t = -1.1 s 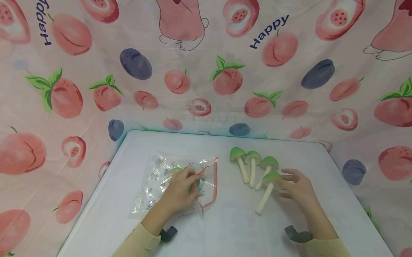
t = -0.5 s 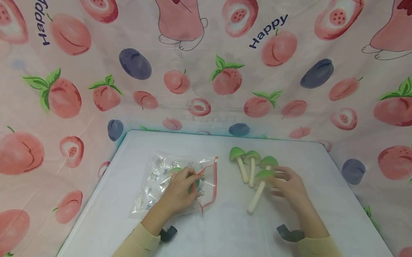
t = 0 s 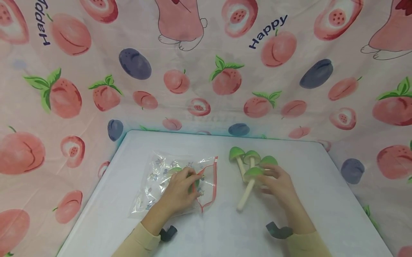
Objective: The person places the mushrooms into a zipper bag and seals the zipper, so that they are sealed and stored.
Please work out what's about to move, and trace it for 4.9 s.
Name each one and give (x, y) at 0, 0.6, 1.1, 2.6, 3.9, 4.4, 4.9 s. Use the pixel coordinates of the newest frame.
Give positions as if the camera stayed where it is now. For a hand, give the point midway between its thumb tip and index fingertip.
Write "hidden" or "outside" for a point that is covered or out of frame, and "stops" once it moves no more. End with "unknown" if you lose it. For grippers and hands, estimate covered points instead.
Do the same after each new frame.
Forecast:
green-capped toy mushroom: (249, 186) (241, 184) (234, 181) (217, 180) (207, 182) stops
right hand: (260, 170) (252, 168) (246, 167) (229, 170) (215, 175) stops

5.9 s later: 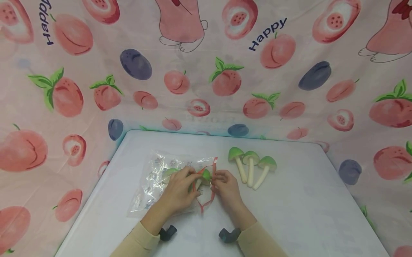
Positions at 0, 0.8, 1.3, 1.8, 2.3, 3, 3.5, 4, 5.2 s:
green-capped toy mushroom: (202, 181) (199, 179) (197, 178) (195, 176) (193, 177) hidden hidden hidden hidden
right hand: (214, 177) (212, 180) (210, 179) (207, 177) (206, 179) (203, 181) (203, 181) (206, 179) (224, 173)

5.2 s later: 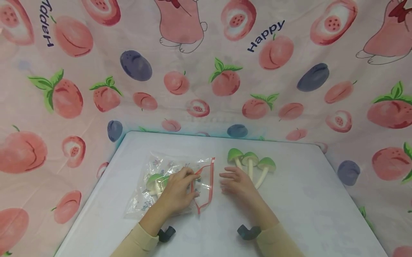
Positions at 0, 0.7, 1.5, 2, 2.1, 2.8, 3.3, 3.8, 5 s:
right hand: (224, 174) (239, 170) (257, 167) (269, 165) (272, 165) (279, 163) (278, 160) (276, 159) (273, 161)

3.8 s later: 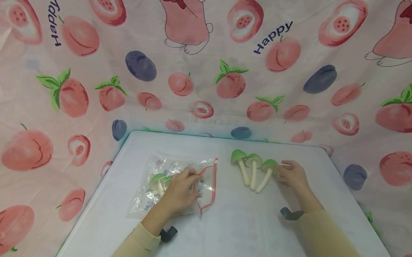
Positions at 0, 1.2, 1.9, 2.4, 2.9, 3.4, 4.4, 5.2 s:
green-capped toy mushroom: (268, 174) (269, 177) (272, 178) (267, 181) (259, 183) (249, 182) (225, 182) (216, 186)
right hand: (280, 163) (278, 165) (281, 164) (276, 165) (267, 166) (256, 167) (233, 169) (224, 175)

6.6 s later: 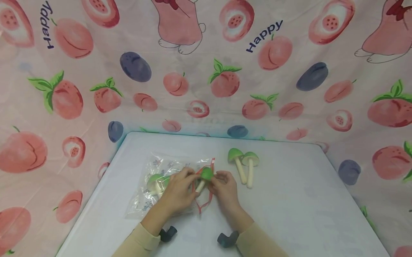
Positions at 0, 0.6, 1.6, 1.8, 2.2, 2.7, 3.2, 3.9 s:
green-capped toy mushroom: (203, 182) (202, 181) (198, 176) (197, 175) (193, 173) stops
right hand: (215, 175) (215, 174) (213, 176) (212, 176) (208, 176) (209, 177) (208, 176) (226, 170)

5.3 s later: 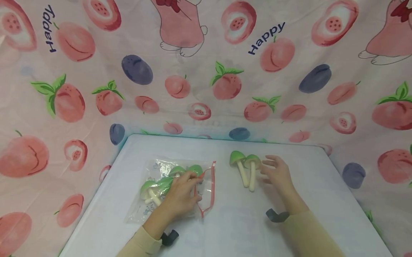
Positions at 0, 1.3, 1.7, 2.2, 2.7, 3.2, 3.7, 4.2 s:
green-capped toy mushroom: (253, 171) (253, 171) (252, 171) (253, 172) (254, 174) (252, 176) (249, 178) (240, 180)
right hand: (263, 160) (259, 155) (257, 157) (257, 157) (260, 158) (258, 160) (255, 162) (246, 164)

